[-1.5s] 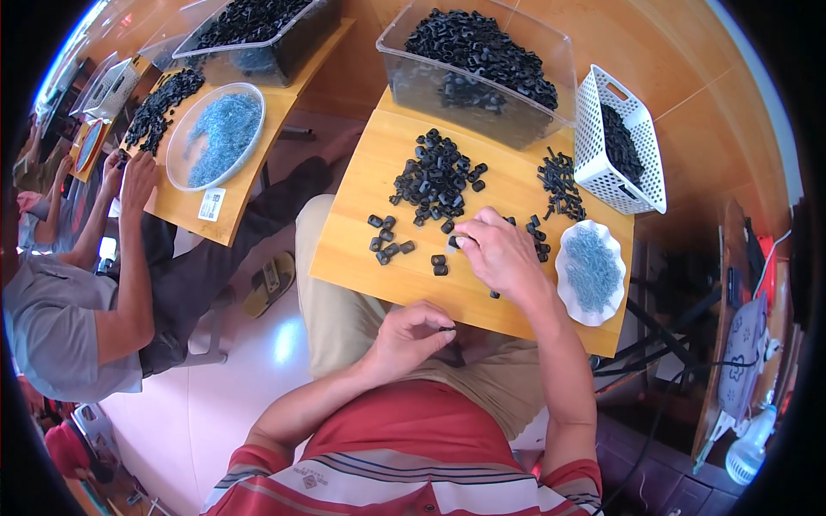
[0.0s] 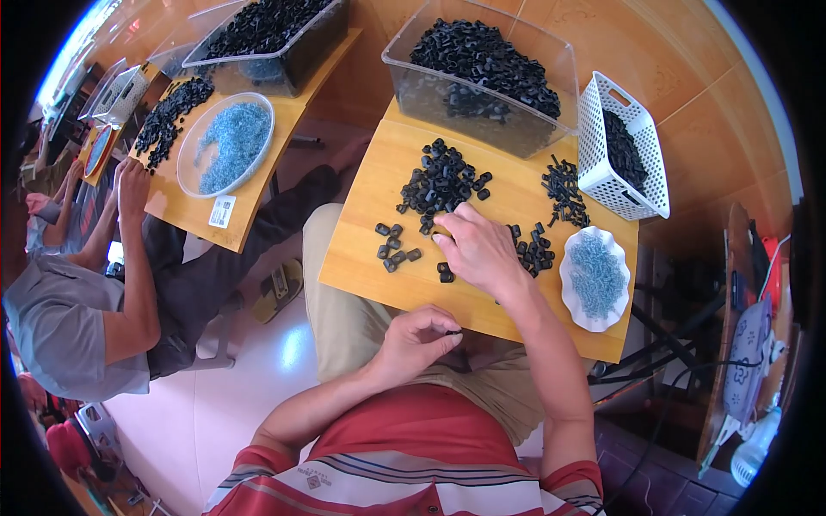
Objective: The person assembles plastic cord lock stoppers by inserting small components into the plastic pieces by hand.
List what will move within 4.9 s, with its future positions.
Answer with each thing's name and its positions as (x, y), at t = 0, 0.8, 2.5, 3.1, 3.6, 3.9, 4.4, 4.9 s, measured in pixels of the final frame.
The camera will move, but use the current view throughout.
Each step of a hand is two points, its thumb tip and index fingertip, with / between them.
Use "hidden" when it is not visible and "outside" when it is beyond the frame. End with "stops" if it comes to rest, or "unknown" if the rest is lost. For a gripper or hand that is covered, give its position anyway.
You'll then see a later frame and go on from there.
small black cord lock plunger: (453, 333) (449, 329) (468, 315) (467, 319) (466, 320) (465, 324) (463, 323) (469, 328)
black cord lock body: hidden (453, 242) (488, 305) (476, 318) (475, 320) (473, 323) stops
left hand: (455, 340)/(456, 331) (451, 339)/(451, 330) (469, 325)/(473, 315) (468, 328)/(467, 304) (468, 326)/(459, 314) (465, 330)/(457, 319) (464, 328)/(460, 317) (465, 336)/(462, 326)
right hand: (439, 240)/(442, 226) (439, 244)/(443, 236) (487, 314)/(486, 298) (480, 325)/(479, 315) (484, 318)/(476, 313) (481, 321)/(473, 315) (482, 321)/(475, 314) (480, 327)/(477, 322)

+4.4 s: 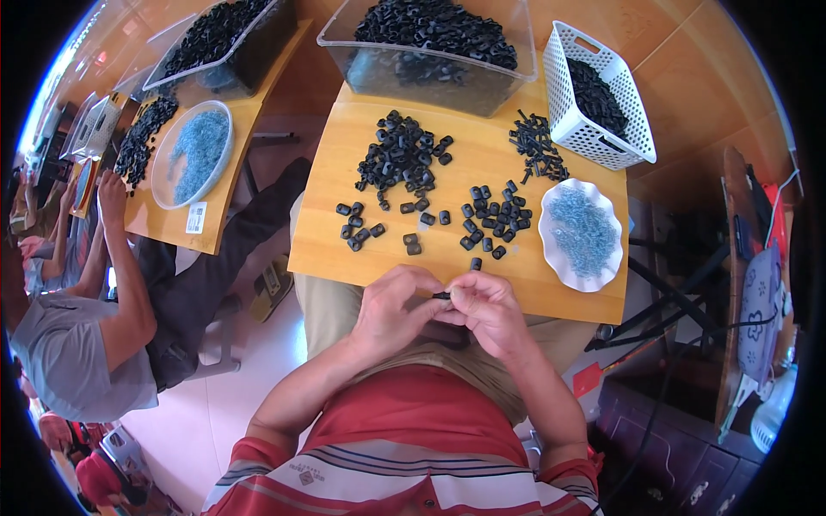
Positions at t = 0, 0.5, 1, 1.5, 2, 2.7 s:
black cord lock body: (476, 263) (476, 263) (476, 263) (476, 263) (476, 263) (469, 287)
left hand: (441, 301)/(433, 290) (443, 310)/(435, 299) (443, 311)/(438, 299) (441, 314)/(435, 304) (445, 312)/(440, 307) (452, 301)/(449, 280)
right hand: (457, 291)/(450, 285) (456, 298)/(451, 293) (448, 300)/(447, 293) (603, 160)/(610, 155) (487, 270)/(486, 250) (470, 298)/(478, 281)

